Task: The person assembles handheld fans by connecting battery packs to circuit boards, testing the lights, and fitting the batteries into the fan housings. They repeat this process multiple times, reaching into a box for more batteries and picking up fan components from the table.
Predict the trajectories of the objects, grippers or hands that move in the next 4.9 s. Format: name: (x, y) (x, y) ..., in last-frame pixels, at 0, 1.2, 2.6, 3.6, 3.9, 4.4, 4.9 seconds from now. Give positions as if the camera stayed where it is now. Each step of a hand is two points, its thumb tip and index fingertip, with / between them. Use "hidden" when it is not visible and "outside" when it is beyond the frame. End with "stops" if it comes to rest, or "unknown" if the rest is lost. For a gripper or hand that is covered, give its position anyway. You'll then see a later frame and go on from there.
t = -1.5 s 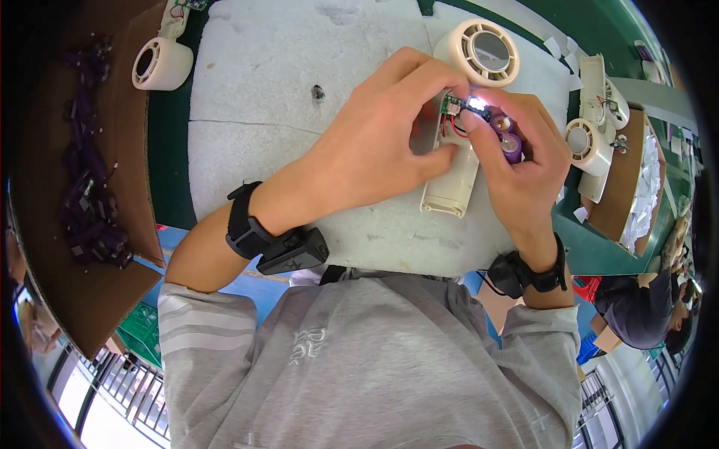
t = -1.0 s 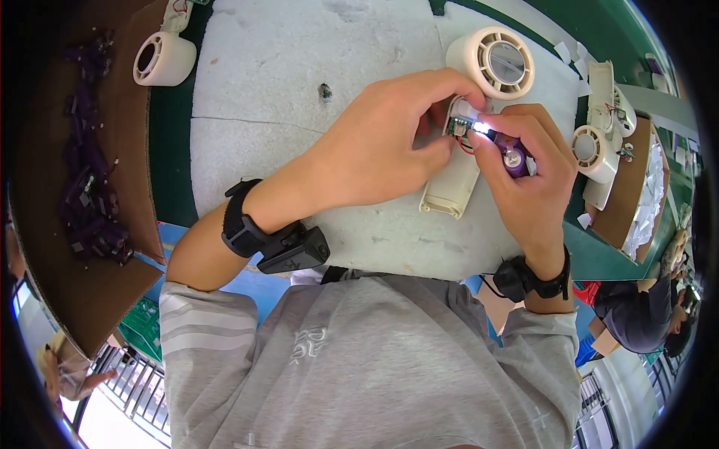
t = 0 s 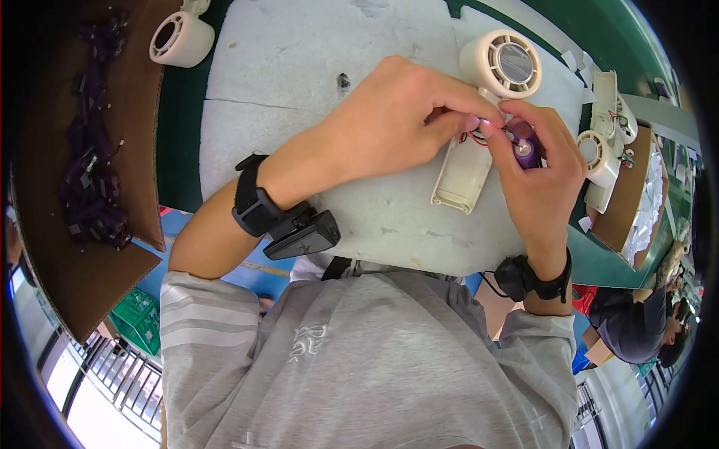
white handheld fan housing with circuit board: (481, 121) (464, 89) (474, 88) (459, 89) stops
purple battery pack: (525, 146) (505, 126) (514, 128) (501, 189) (469, 185) (450, 161) (453, 150)
white adhesive backing paper: hidden (519, 127) (619, 50) hidden hidden hidden hidden
left hand: (451, 126)/(484, 118) (445, 109)/(470, 92) (453, 107)/(480, 91) (448, 113)/(471, 89) (442, 109)/(470, 90) (445, 104)/(473, 89) (453, 104)/(468, 85)
right hand: (493, 127)/(506, 108) (517, 144)/(521, 133) (622, 69)/(631, 63) (510, 245)/(473, 130) (468, 215)/(463, 146) (451, 196)/(458, 140) (450, 189)/(467, 151)

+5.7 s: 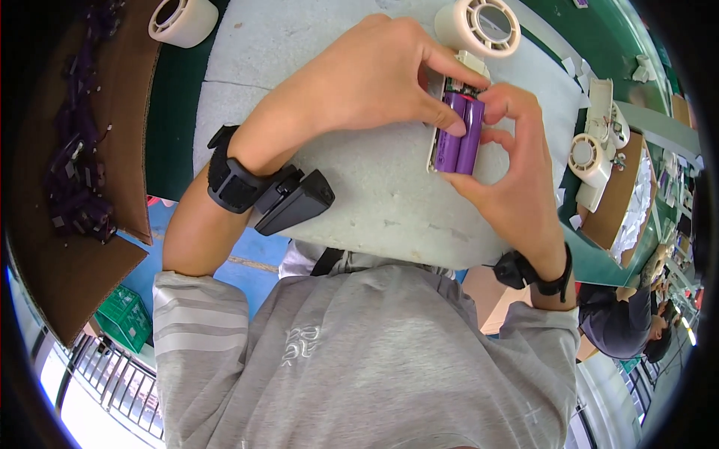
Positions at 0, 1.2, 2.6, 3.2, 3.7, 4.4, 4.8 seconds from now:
white handheld fan housing with circuit board: (467, 81) (469, 84) outside stops
purple battery pack: (458, 134) (454, 137) outside stops
white handheld fan housing with circuit board: hidden hidden hidden (486, 101) (536, 91) (493, 95) (489, 96)
purple battery pack: hidden hidden hidden hidden (557, 135) (506, 141) (509, 143)
left hand: (453, 119)/(484, 81) (445, 132)/(477, 89) unknown
right hand: (450, 165)/(481, 104) (445, 172)/(468, 109) (457, 61)/(475, 28) (476, 107)/(493, 49) (567, 81)/(553, 59) (479, 125)/(485, 106) (474, 127)/(479, 114)

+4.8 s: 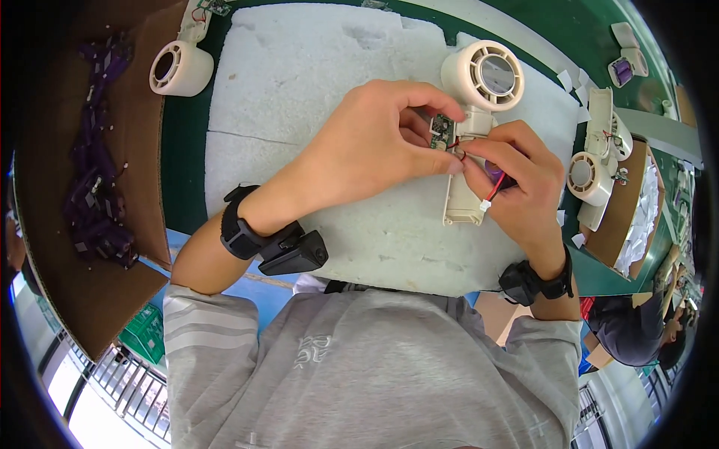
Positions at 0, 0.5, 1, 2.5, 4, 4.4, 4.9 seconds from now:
purple battery pack: (500, 174) (497, 181) (494, 183) (515, 182) (507, 180) (506, 183) (503, 187)
left hand: (450, 170)/(443, 135) (455, 170)/(443, 148) (448, 165)/(455, 146) (477, 168)/(466, 155) (453, 155)/(477, 119) (449, 155)/(469, 121) (447, 153)/(476, 121)
right hand: (465, 160)/(468, 148) (469, 170)/(471, 156) (463, 172)/(466, 162) (480, 159)/(482, 143) (467, 163)/(466, 149) stops

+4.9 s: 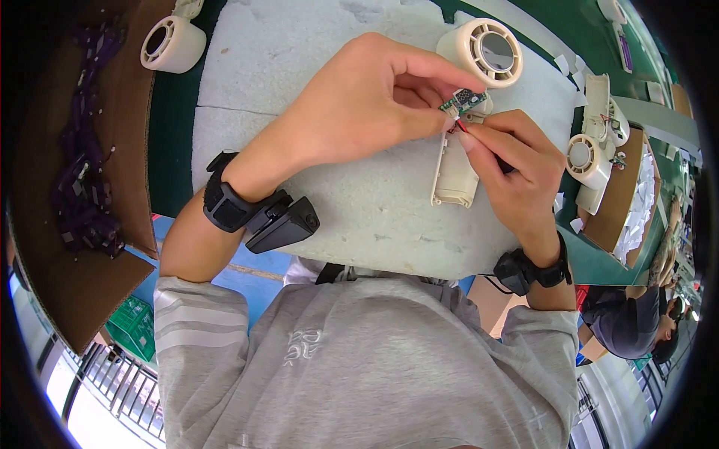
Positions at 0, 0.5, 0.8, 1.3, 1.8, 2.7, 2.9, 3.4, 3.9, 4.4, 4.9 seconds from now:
white handheld fan housing with circuit board: (469, 114) (466, 112) (467, 113) (466, 112) (465, 113) (467, 114) (466, 115) (466, 115) (466, 114) (465, 112) (451, 90)
purple battery pack: (503, 164) (488, 163) (488, 163) (487, 162) (482, 166) (487, 170) (486, 171) (491, 167) (496, 171) (508, 154) (495, 139)
left hand: (445, 126)/(476, 94) (448, 121)/(476, 90) (439, 115)/(465, 90) (440, 118)/(465, 99) (443, 124)/(470, 101) (443, 135)/(477, 98) (443, 133)/(477, 93) (443, 128)/(476, 95) (442, 114)/(478, 109) (437, 127)/(476, 113) (434, 112)/(460, 94)
right hand: (465, 140)/(467, 126) (468, 125)/(488, 93) (466, 125)/(486, 93) (466, 124)/(479, 89) (468, 121)/(480, 91) (479, 131)/(481, 110) (478, 129)/(482, 107) (480, 128)/(485, 102) (472, 123)/(488, 115) (471, 143)/(485, 114) (503, 145)/(510, 131)

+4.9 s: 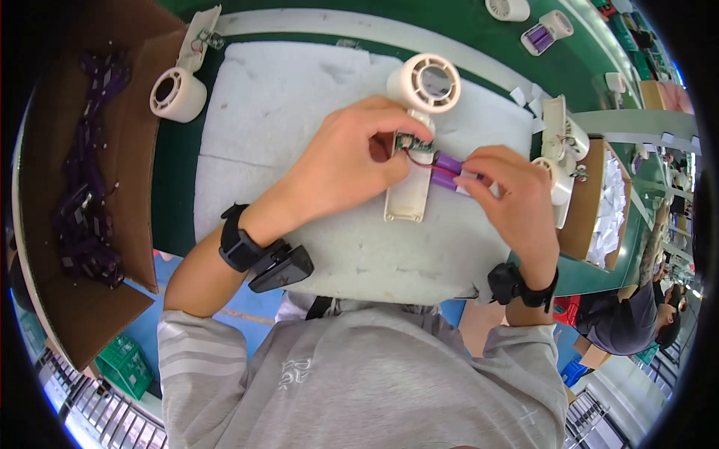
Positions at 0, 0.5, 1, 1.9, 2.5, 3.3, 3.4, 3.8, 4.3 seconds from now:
white handheld fan housing with circuit board: (416, 137) (417, 136) (418, 137) (417, 138) (413, 122) (411, 123) (411, 123) (410, 123) (405, 122)
white handheld fan housing with circuit board: (507, 9) (507, 9) (507, 9) (507, 9) (546, 24) (518, 56) (527, 83) (540, 136) (532, 138)
white adhesive backing paper: (465, 183) (467, 175) (467, 177) (480, 176) hidden hidden hidden hidden hidden
left hand: (402, 158)/(424, 140) (400, 160)/(425, 139) (402, 155)/(424, 137) (406, 157)/(424, 138) (405, 143)/(421, 123) (402, 144)/(418, 124) (404, 146)/(419, 125) (403, 145)/(418, 125) (392, 143)/(412, 122)
right hand: (466, 180)/(471, 167) (465, 194)/(467, 183) (469, 191)/(471, 179) (495, 178)/(496, 168) (542, 20)/(551, 5) (518, 42)/(518, 19) (523, 71)/(524, 51) (533, 124)/(543, 95) (446, 192)/(437, 124)

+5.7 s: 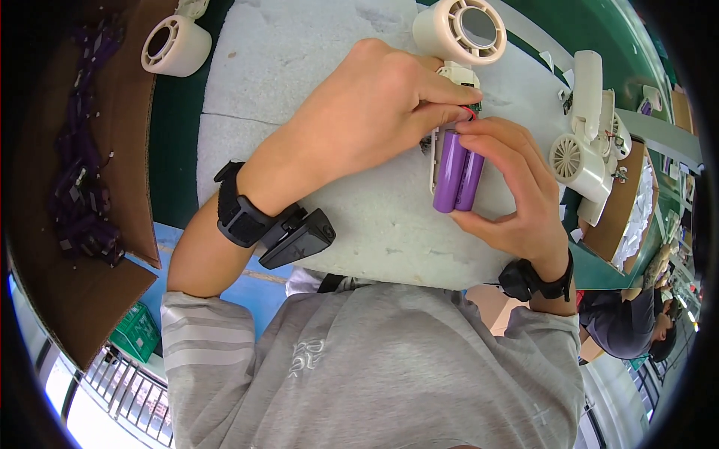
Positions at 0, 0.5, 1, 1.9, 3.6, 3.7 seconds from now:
white handheld fan housing with circuit board: (458, 94) (457, 94) (458, 93) (457, 91) (473, 77) (489, 59)
purple battery pack: (458, 172) (458, 160) (460, 153) (459, 148) (462, 127) (475, 103)
left hand: (443, 108)/(469, 94) (457, 108)/(470, 94) (459, 107)/(471, 89) (446, 116)/(474, 85) (459, 117)/(480, 66) (453, 105)/(471, 54)
right hand: (460, 202)/(461, 140) (459, 199)/(466, 151) (461, 193)/(465, 151) (473, 180)/(493, 147) (460, 147)/(480, 87) (475, 123)/(501, 67)

